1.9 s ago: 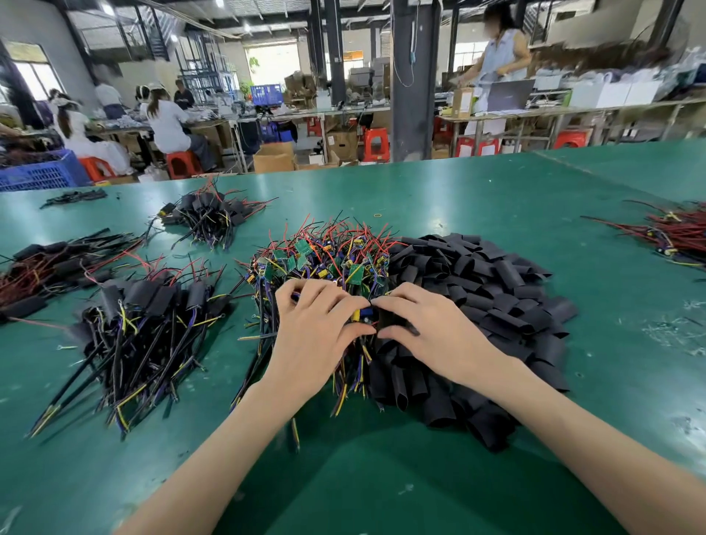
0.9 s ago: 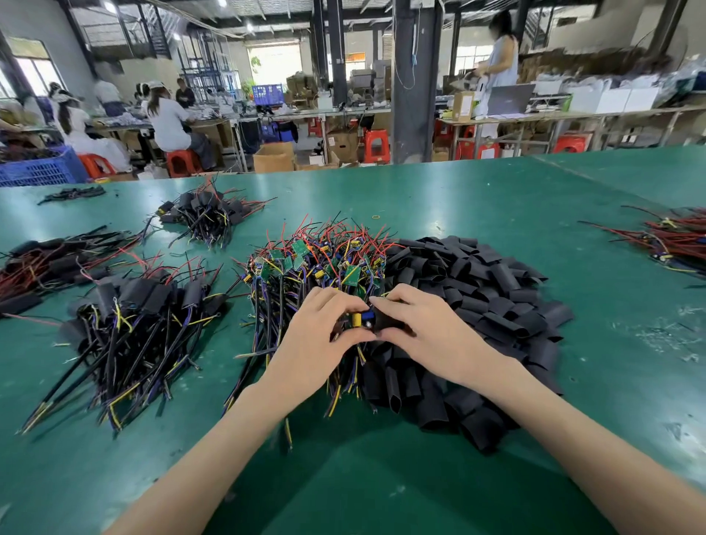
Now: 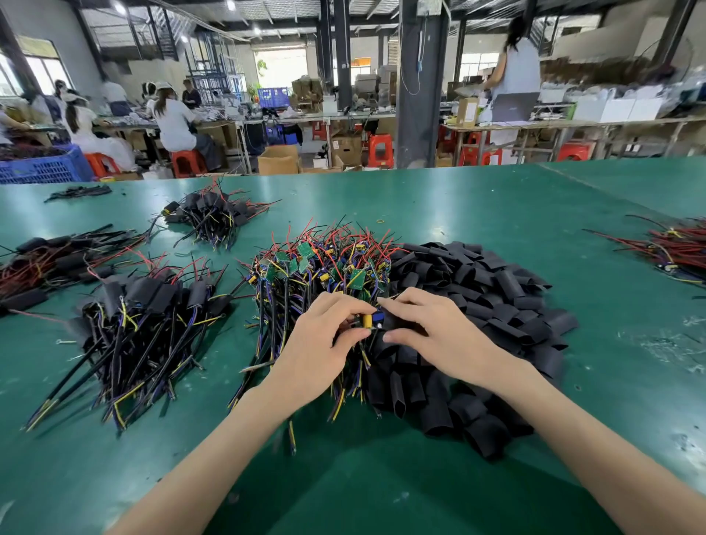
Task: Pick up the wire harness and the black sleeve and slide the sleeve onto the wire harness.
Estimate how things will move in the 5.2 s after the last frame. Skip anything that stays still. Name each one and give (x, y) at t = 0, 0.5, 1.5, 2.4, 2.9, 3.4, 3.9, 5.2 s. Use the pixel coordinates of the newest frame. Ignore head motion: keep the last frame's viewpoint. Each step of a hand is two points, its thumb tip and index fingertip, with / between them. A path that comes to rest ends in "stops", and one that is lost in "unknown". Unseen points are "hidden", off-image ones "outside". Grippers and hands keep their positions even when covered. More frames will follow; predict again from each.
wire harness with small circuit board: (370, 320) (367, 317) (361, 320) (365, 319) (363, 321) (359, 323) (153, 258) hidden
black sleeve: (396, 320) (391, 318) (386, 324) (393, 319) (394, 325) (383, 322) (166, 250) hidden
left hand: (364, 327)/(372, 308) (361, 322)/(368, 304) (364, 327)/(371, 276) (371, 323)/(373, 278) (373, 324)/(374, 287) (369, 322)/(374, 277) (153, 280)/(169, 267) (320, 234)/(315, 222)
right hand: (380, 328)/(374, 293) (380, 331)/(372, 295) (378, 340)/(370, 306) (380, 339)/(376, 313) (373, 339)/(365, 303) (391, 335)/(360, 289) (434, 302)/(437, 267) (411, 330)/(407, 309)

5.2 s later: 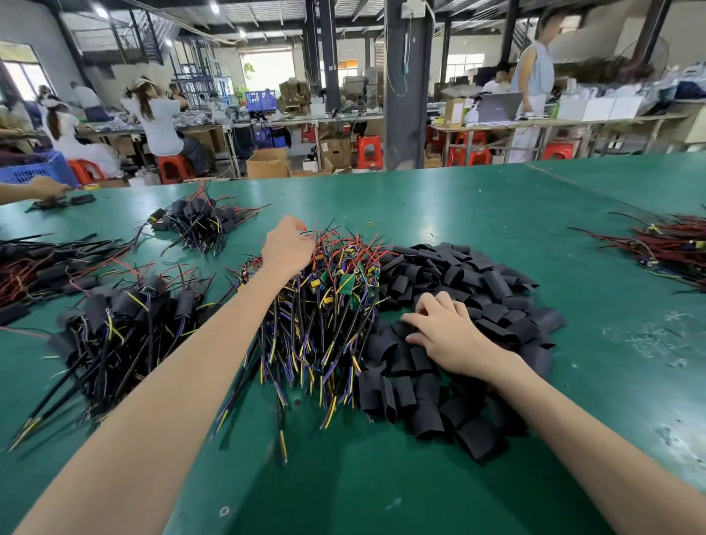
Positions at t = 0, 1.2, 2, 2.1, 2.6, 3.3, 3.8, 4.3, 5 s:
wire harness with small circuit board: hidden hidden (275, 208) (296, 214) (301, 266) (320, 302) (323, 312) (345, 329) (352, 325)
black sleeve: hidden hidden (411, 306) (410, 303) (407, 303) (413, 294) (411, 295) (366, 333) (383, 323)
left hand: (308, 240)/(303, 227) (319, 274)/(304, 272) (295, 152)/(317, 160) (314, 193)/(336, 187) (306, 247)/(323, 256) (323, 296)/(340, 309) (328, 309)/(341, 317) (340, 348)/(373, 282) (341, 331)/(342, 339)
right hand: (402, 333)/(398, 312) (399, 329)/(405, 308) (398, 316)/(413, 295) (398, 312)/(411, 291) (394, 313)/(404, 289) (399, 308)/(401, 283) (402, 308)/(400, 283) (362, 347)/(359, 310) (380, 331)/(374, 299)

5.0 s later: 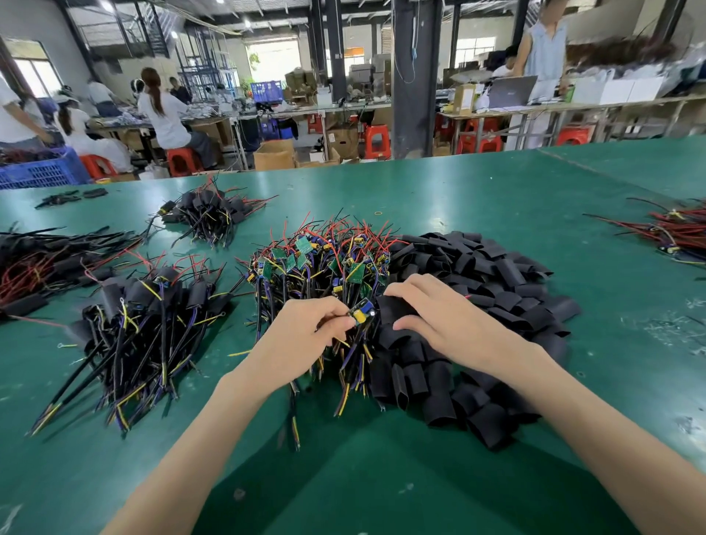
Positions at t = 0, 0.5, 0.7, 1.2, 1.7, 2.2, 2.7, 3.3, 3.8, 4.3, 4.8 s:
wire harness with small circuit board: (362, 313) (359, 321) (360, 327) (356, 330) (209, 241) hidden hidden hidden hidden hidden hidden
black sleeve: (394, 311) (387, 316) (384, 323) (372, 329) (216, 225) hidden hidden hidden hidden hidden hidden
wire harness with small circuit board: hidden hidden hidden hidden hidden hidden hidden (322, 197) (281, 159) (294, 264) (302, 283)
black sleeve: hidden hidden hidden hidden hidden hidden hidden (435, 293) (432, 284) (429, 290) (419, 284)
left hand: (351, 320)/(352, 327) (350, 319)/(345, 333) (354, 322)/(353, 328) (357, 323)/(349, 337) (197, 254)/(195, 222) (201, 287)/(195, 272) (302, 236)/(288, 244) (323, 183)/(323, 184) (290, 132)/(314, 136) (315, 254)/(318, 259) (324, 267)/(330, 276)
right hand: (391, 319)/(384, 287) (385, 324)/(373, 298) (380, 330)/(369, 307) (375, 338)/(364, 310) (479, 301)/(499, 291) (490, 316)/(484, 320) (454, 308)/(450, 282) (440, 297)/(440, 280) (428, 290)/(441, 272) (414, 298)/(426, 273) (408, 302)/(411, 271)

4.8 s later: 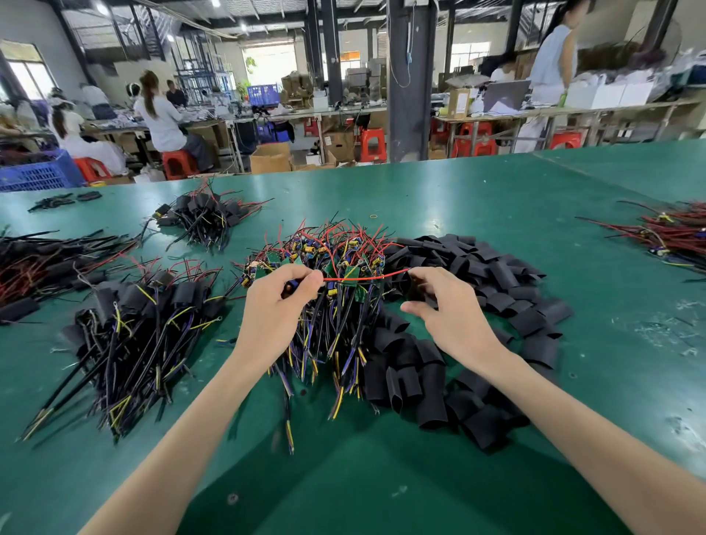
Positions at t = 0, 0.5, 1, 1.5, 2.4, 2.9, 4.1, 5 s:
wire harness with small circuit board: (296, 286) (301, 291) (336, 304) (343, 313) (355, 310) stops
black sleeve: (413, 287) (404, 290) (410, 289) (385, 308) (386, 306) (387, 308) (381, 318) (383, 314)
left hand: (317, 270)/(324, 279) (320, 283)/(323, 286) (338, 315)/(367, 288) (362, 322)/(356, 296) (361, 322)/(361, 294) (357, 322)/(364, 301) (358, 327)/(360, 293) (355, 320)/(341, 279)
right hand: (402, 305)/(404, 273) (406, 306)/(395, 274) (408, 307)/(405, 276) (382, 323)/(378, 293) (384, 320)/(376, 290) (384, 319)/(374, 286) (374, 329)/(368, 301) (376, 326)/(367, 296)

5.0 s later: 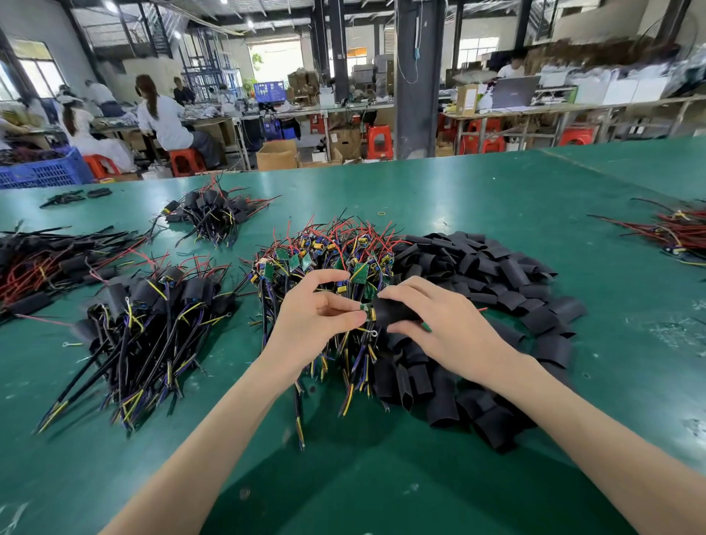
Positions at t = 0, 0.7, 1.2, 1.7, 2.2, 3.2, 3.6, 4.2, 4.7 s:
wire harness with small circuit board: (366, 312) (360, 320) (363, 325) (366, 325) (368, 323) (206, 229) (154, 280) hidden hidden
black sleeve: (394, 312) (391, 316) (393, 320) (390, 321) (390, 319) (214, 216) (152, 269) hidden hidden
left hand: (365, 318)/(352, 276) (358, 318)/(360, 316) (366, 321)/(368, 328) (370, 320)/(370, 331) (371, 319)/(374, 325) (197, 234)/(198, 223) (182, 301)/(154, 288) (309, 247)/(295, 255) (304, 247)/(312, 250)
right hand: (387, 324)/(378, 293) (379, 328)/(374, 298) (378, 333)/(373, 299) (381, 331)/(371, 299) (383, 328)/(373, 299) (393, 393)/(372, 358) (400, 401)/(378, 344) (422, 380)/(376, 314) (401, 317)/(403, 321)

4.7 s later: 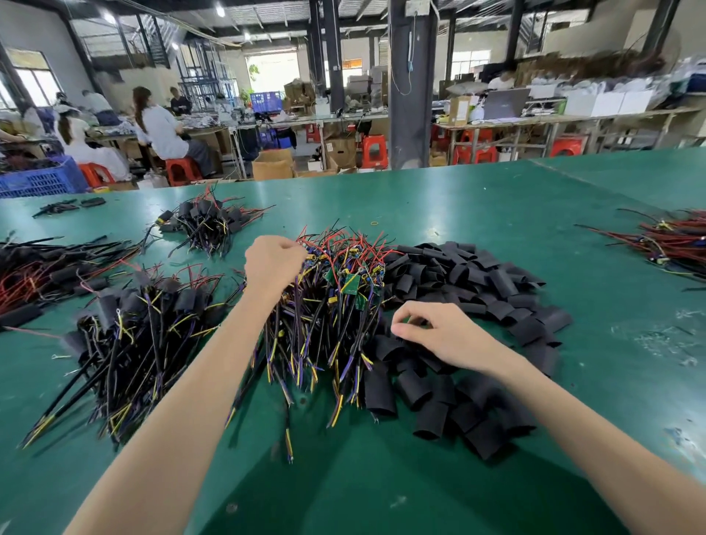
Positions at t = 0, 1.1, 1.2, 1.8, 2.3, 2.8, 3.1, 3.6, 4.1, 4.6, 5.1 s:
wire harness with small circuit board: (293, 263) (288, 296) (290, 298) (290, 303) (295, 310) (342, 325) (348, 330) (348, 336) (350, 332) stops
black sleeve: (410, 327) (410, 301) (409, 301) (411, 299) (410, 298) (377, 327) (378, 329) stops
left hand: (295, 258)/(303, 261) (315, 292)/(316, 300) (318, 295)/(318, 304) (317, 300)/(318, 307) (323, 308)/(325, 313) (356, 333)/(353, 317) (362, 339)/(361, 324) (361, 346)/(348, 338) (340, 340)/(355, 324) (336, 336)/(355, 325) (351, 337)/(360, 324)
right hand: (391, 327)/(393, 331) (397, 320)/(399, 292) (397, 318)/(399, 292) (397, 318)/(399, 293) (395, 318)/(397, 292) (368, 343)/(365, 312) (365, 341)/(359, 309) (366, 347)/(360, 323) stops

